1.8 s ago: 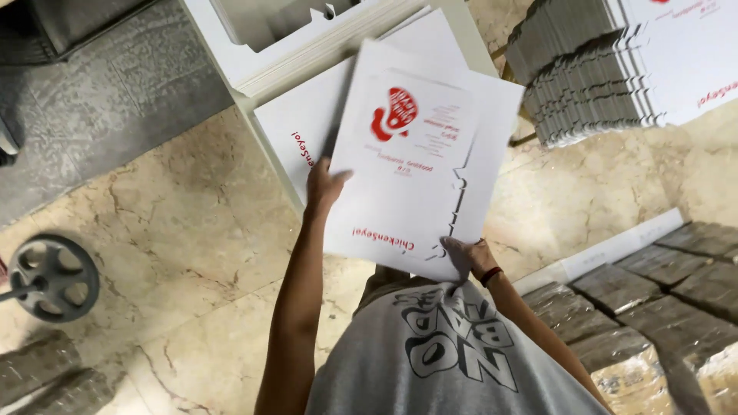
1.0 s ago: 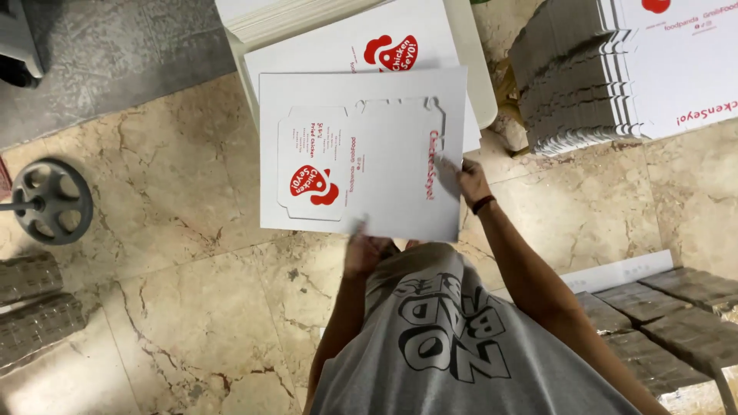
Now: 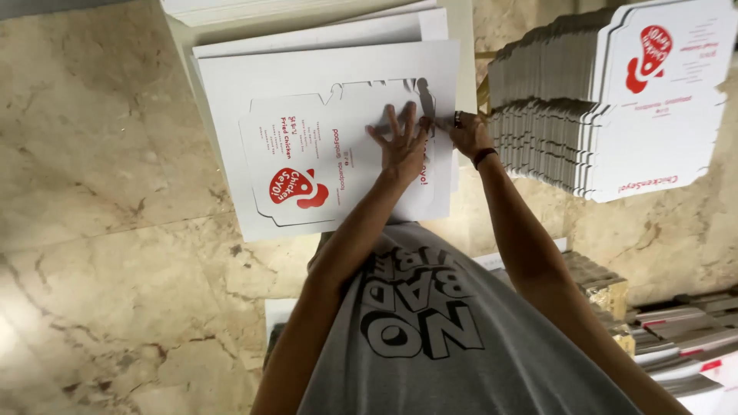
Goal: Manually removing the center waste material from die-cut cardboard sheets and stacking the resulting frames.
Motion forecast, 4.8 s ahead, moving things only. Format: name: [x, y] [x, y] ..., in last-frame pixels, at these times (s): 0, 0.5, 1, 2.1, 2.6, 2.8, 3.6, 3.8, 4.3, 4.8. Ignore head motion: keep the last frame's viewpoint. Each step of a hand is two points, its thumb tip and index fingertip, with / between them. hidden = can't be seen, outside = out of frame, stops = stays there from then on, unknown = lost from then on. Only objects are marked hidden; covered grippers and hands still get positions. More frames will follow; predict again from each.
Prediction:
white printed die-cut box blank: [334, 148] [348, 152] [341, 154] [342, 149] [350, 142] [352, 142] [358, 151] [356, 149] [356, 151] [359, 160]
left hand: [421, 162]/[427, 126] [417, 161]/[429, 129] [414, 183]/[430, 143] [429, 202]/[436, 153] [433, 202]/[438, 149] [427, 199]/[436, 148] [425, 202]/[438, 150] [412, 189]/[436, 150] [401, 195]/[421, 159] [383, 202]/[414, 162]
right hand: [448, 132]/[449, 133] [443, 138]/[447, 137] [429, 161]/[441, 162] [436, 182]/[454, 190] [455, 192]/[448, 202] [439, 204]/[427, 222] [447, 199]/[440, 213] [440, 206]/[437, 208] [443, 203]/[433, 215] [418, 215]/[418, 225]

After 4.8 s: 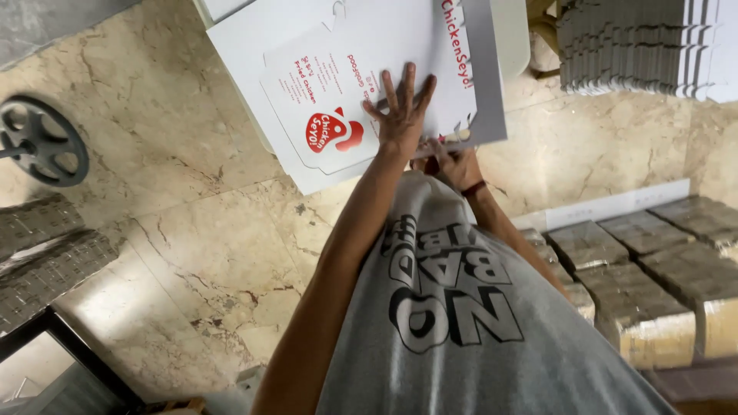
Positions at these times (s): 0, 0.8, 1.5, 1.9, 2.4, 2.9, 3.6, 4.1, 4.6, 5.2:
left hand: [400, 120]/[430, 64] [379, 128]/[402, 76] [350, 114]/[366, 77] [302, 156]/[269, 155] [300, 155]/[276, 158] [289, 154]/[267, 152] [207, 61]/[151, 48] outside outside [250, 30]/[199, 5]
right hand: [436, 127]/[438, 141] [394, 137]/[392, 157] [398, 142]/[393, 164] [472, 66]/[497, 49] [459, 50]/[492, 26] [461, 51]/[490, 28] outside outside outside outside

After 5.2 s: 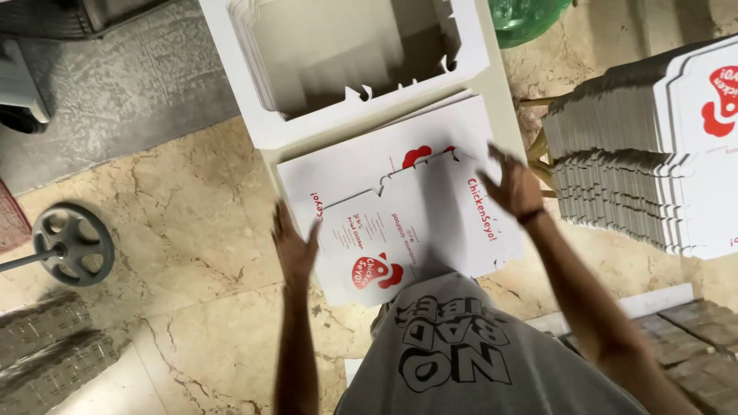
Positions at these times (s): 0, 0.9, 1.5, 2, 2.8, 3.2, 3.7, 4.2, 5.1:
white printed die-cut box blank: [409, 228] [524, 213] outside [714, 145] [707, 144] [721, 138] stops
white printed die-cut cardboard sheet: [375, 156] [375, 156] [375, 156] [375, 156] [375, 156] [375, 156] [375, 156] [375, 156] [383, 199]
left hand: [322, 217]/[283, 197] [445, 188]/[453, 151] [737, 57]/outside [704, 79]/[681, 50] [698, 70]/[674, 26] [423, 197]/[409, 182] [316, 169]/[301, 143] [308, 168]/[293, 148] [347, 139]/[342, 129]
right hand: [477, 173]/[486, 144] [609, 263]/[613, 252] outside outside outside [683, 182]/[693, 174] [509, 232]/[515, 217] [503, 233]/[512, 219] [495, 224]/[511, 219]

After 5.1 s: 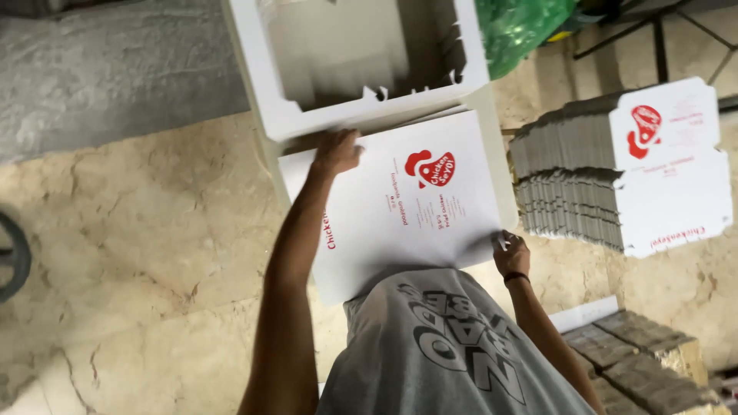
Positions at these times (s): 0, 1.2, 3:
white printed die-cut cardboard sheet: [392, 205] [424, 224] [422, 206]
left hand: [365, 145]/[358, 135] [367, 202]/[341, 181] [332, 293]/[324, 294]
right hand: [493, 232]/[505, 229] [495, 261]/[487, 261] [464, 254]/[446, 242]

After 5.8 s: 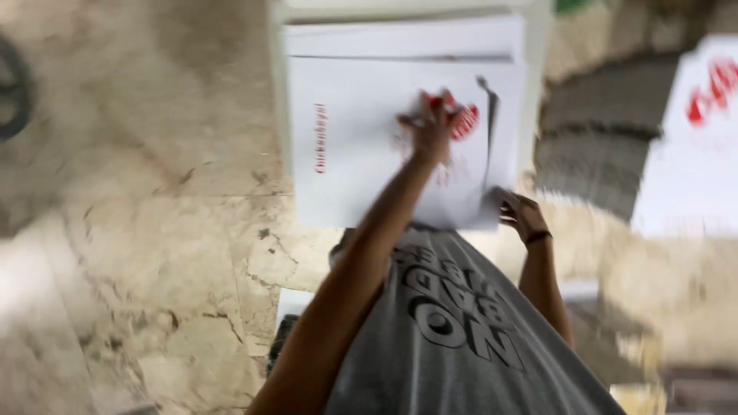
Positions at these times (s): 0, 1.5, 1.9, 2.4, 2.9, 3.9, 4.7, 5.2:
white printed die-cut cardboard sheet: [398, 144] [410, 136] [414, 141] [410, 134] [411, 131] [420, 128] [404, 114] [408, 130]
left hand: [448, 142]/[463, 109] [413, 161]/[454, 160] [392, 199]/[410, 191] [384, 191]/[406, 185] [385, 189]/[403, 188] [435, 147]/[428, 86] [420, 145]/[433, 97] [389, 177]/[425, 155]
right hand: [503, 191]/[501, 193] [488, 198]/[477, 202] [435, 205]/[418, 212] [425, 211]/[415, 218] [430, 212]/[421, 218] outside [593, 155]/[616, 140] [442, 197]/[435, 194]

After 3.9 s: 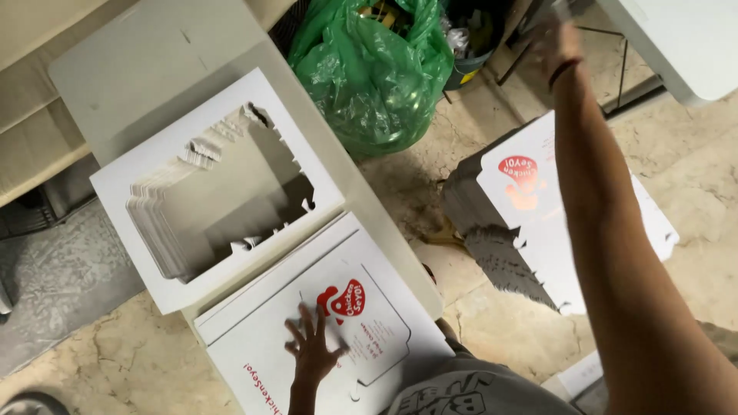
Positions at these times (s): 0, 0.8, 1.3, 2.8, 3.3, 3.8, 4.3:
white printed die-cut cardboard sheet: [329, 340] [315, 329] [323, 343] [339, 346] [332, 337] [326, 353] [338, 331]
left hand: [351, 345]/[317, 303] [346, 341]/[330, 303] [330, 392]/[349, 354] [309, 407]/[336, 397] [296, 413]/[315, 377] [274, 396]/[308, 373] [291, 375]/[309, 349]
right hand: [562, 13]/[533, 25] [457, 305]/[467, 282] [384, 385]/[382, 377] [342, 410]/[350, 395] [339, 413]/[336, 413] outside outside

